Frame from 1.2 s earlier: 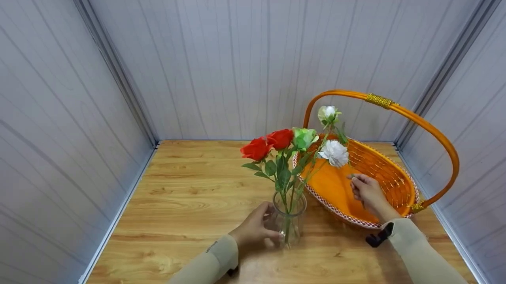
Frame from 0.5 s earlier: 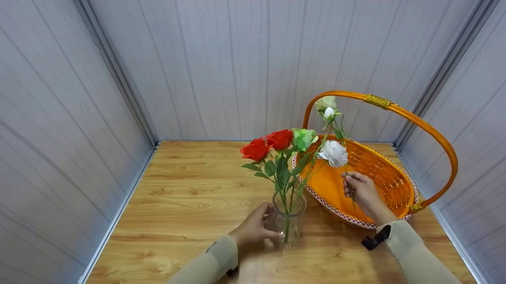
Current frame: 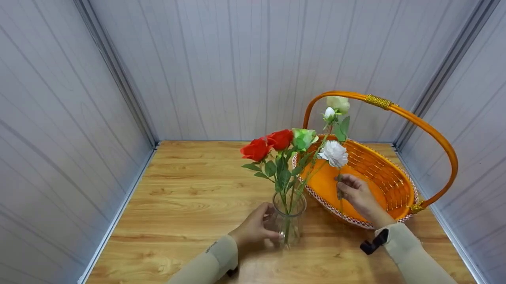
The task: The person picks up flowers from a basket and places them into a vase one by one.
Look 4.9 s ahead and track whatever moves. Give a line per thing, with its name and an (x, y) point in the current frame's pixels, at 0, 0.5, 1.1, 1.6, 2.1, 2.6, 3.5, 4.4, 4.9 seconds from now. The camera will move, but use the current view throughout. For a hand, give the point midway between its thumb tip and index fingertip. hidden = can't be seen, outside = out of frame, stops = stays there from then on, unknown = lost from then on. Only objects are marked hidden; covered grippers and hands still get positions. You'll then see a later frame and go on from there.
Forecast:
pale cream rose with leafy stem: (340, 129) (339, 131) (341, 131) (354, 127) (373, 124) (360, 128) (343, 122) (307, 141) (304, 147)
right hand: (333, 180) (328, 185) (330, 185) (336, 184) (344, 176) (330, 182) (309, 174) (295, 190) (292, 196)

